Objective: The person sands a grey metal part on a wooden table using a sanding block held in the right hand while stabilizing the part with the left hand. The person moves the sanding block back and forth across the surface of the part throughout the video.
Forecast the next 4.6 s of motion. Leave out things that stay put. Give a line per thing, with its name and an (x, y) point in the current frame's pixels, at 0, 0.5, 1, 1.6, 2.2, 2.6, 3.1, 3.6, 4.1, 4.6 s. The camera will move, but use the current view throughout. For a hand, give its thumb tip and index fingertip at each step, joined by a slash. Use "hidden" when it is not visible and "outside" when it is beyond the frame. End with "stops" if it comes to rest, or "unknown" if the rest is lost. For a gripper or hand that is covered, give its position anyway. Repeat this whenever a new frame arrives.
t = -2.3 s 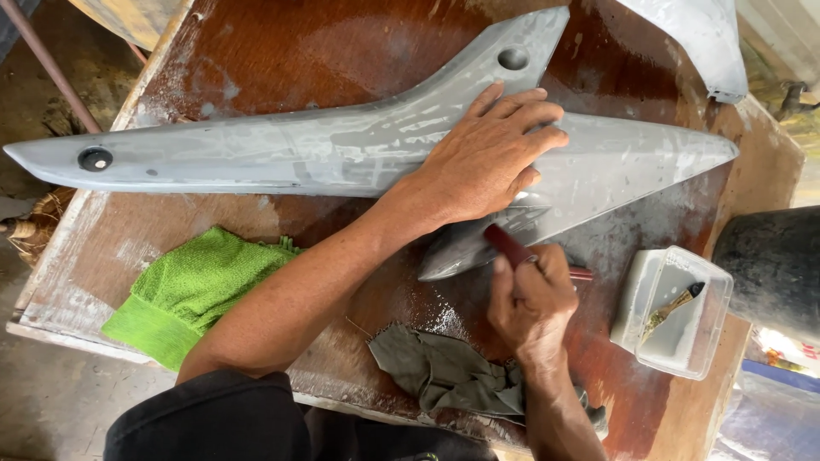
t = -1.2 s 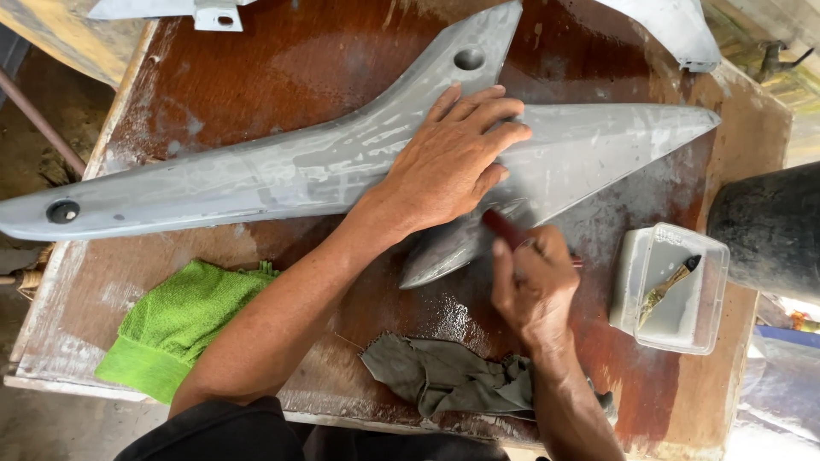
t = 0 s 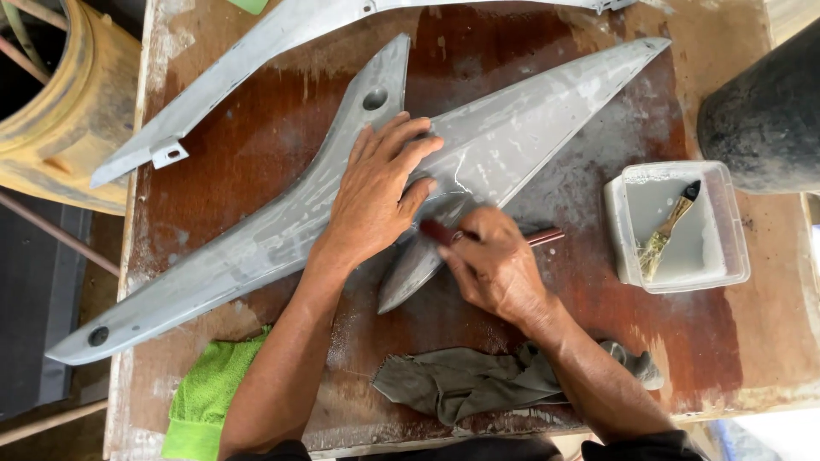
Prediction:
maroon sanding block: (439, 234) (442, 229) (435, 237) (438, 232) (423, 249) (418, 264) (416, 264) (440, 237) (448, 233) (422, 257)
right hand: (445, 247)/(459, 250) (446, 240)/(462, 246) (434, 250)/(451, 259) (442, 246)/(456, 254) (427, 265)/(439, 272) (421, 278)/(434, 286) (425, 279)/(436, 287) (443, 255)/(457, 265) (445, 248)/(460, 262) (428, 276)/(437, 282)

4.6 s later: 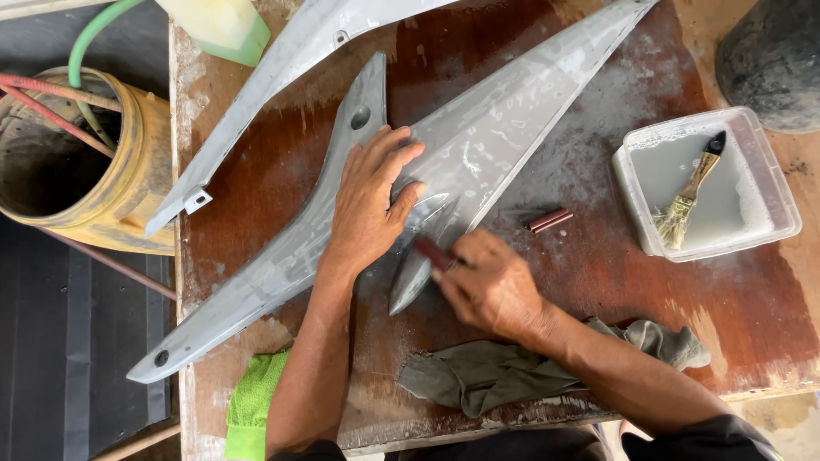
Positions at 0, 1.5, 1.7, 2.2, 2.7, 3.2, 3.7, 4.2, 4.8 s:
maroon sanding block: (434, 254) (432, 248) (438, 238) (427, 257) (422, 265) (435, 249) (446, 231) (433, 253) (428, 264)
right hand: (441, 272)/(454, 277) (438, 263)/(451, 264) (442, 251)/(456, 258) (431, 273)/(447, 279) (423, 280)/(444, 286) (441, 262)/(458, 270) (445, 246)/(465, 253) (438, 265)/(452, 272) (437, 278)/(451, 281)

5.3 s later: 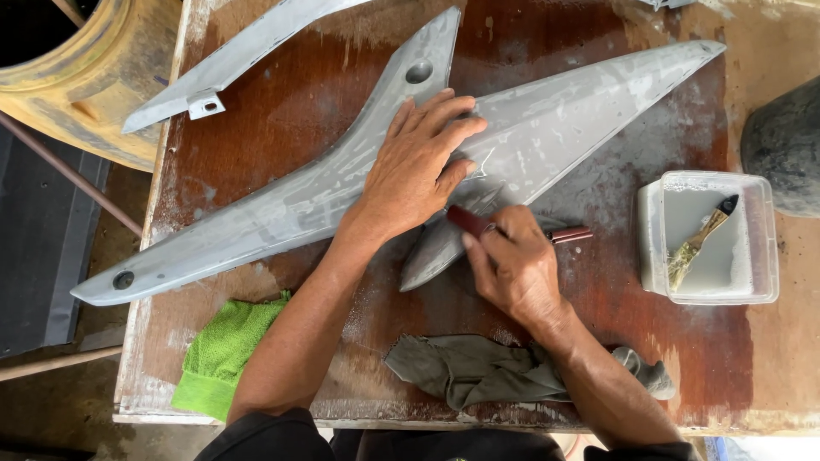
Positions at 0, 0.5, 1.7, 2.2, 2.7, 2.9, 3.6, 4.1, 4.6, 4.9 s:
maroon sanding block: (469, 222) (466, 226) (491, 205) (464, 235) (496, 231) (500, 234) (685, 189) (676, 191) (665, 194) (658, 197)
left hand: (469, 164)/(483, 126) (469, 165)/(484, 124) (469, 163)/(482, 122) (463, 166)/(479, 125) (454, 170)/(462, 131) (460, 166)/(469, 127) (597, 227)/(623, 195) (668, 241)/(662, 214) (664, 235)/(653, 218) (578, 191)/(584, 161)
right hand: (468, 237)/(480, 240) (466, 239)/(477, 244) (492, 216)/(502, 231) (461, 248)/(482, 261) (488, 246)/(508, 258) (496, 250)/(513, 260) (665, 199)/(682, 225) (684, 219)/(680, 221) (709, 215)/(712, 210) (639, 206)/(632, 228)

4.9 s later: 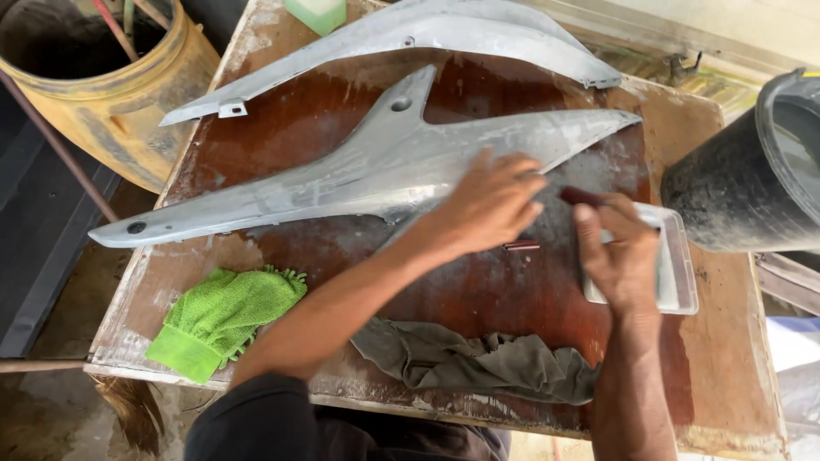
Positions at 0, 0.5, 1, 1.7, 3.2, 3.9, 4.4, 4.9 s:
maroon sanding block: (586, 199) (445, 197) (423, 203) (435, 195) (427, 209) (432, 210) (409, 236) (402, 238)
left hand: (533, 207)/(537, 187) (409, 166)/(402, 132) (407, 165)/(402, 130) (405, 165)/(400, 131) stops
right hand: (574, 204)/(571, 225) (449, 209)/(446, 202) (423, 213)/(420, 206) (435, 206)/(426, 195) (425, 212)/(424, 216) (429, 219)/(421, 211) (401, 246)/(403, 237) (394, 248)/(397, 238)

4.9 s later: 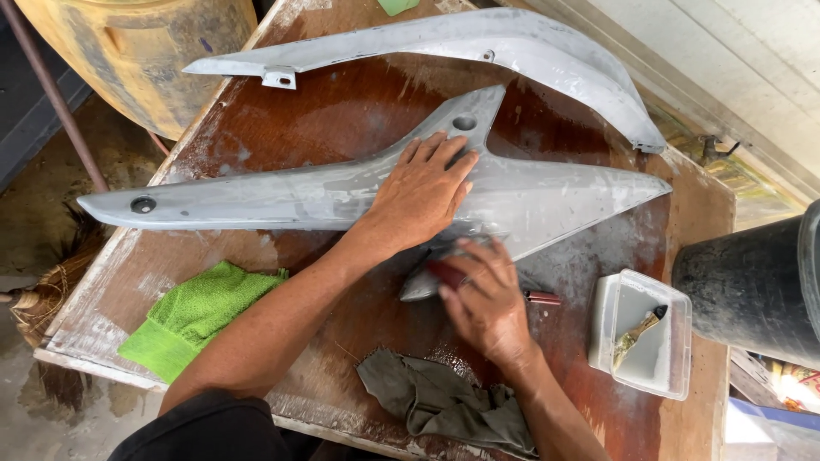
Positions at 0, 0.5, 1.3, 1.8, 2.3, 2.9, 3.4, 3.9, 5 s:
maroon sanding block: (448, 273) (460, 265) (455, 266) (437, 281) (438, 259) (441, 259) (440, 282) (474, 269) (444, 301)
left hand: (464, 186)/(470, 157) (463, 185)/(470, 155) (464, 184)/(470, 155) (465, 186)/(472, 155) (465, 185)/(472, 156) (472, 190)/(474, 156) (476, 217)/(473, 156) stops
right hand: (438, 282)/(441, 270) (450, 273)/(457, 276) (444, 274)/(449, 275) (424, 291)/(435, 293) (433, 270)/(445, 272) (435, 272)/(449, 280) (426, 289)/(435, 287) (462, 280)/(467, 281) (438, 305)/(441, 297)

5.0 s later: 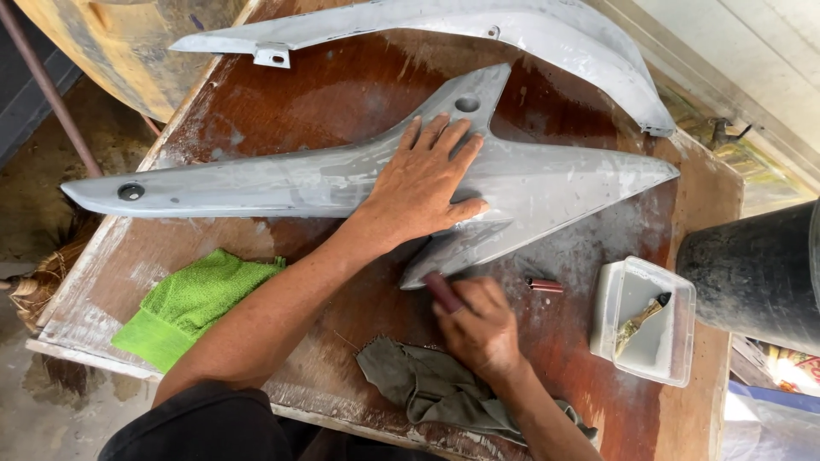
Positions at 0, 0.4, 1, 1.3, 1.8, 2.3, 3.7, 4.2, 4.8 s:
maroon sanding block: (443, 292) (435, 293) (431, 304) (423, 304) (425, 304) (426, 305) (505, 246) (479, 259) (494, 245)
right hand: (438, 297)/(441, 288) (429, 300)/(426, 285) (443, 311)/(421, 293) (440, 309)/(412, 295) (440, 310)/(414, 296) (432, 311)/(410, 292) (499, 259)/(495, 260) (481, 267)/(478, 271) (487, 258)/(486, 263)

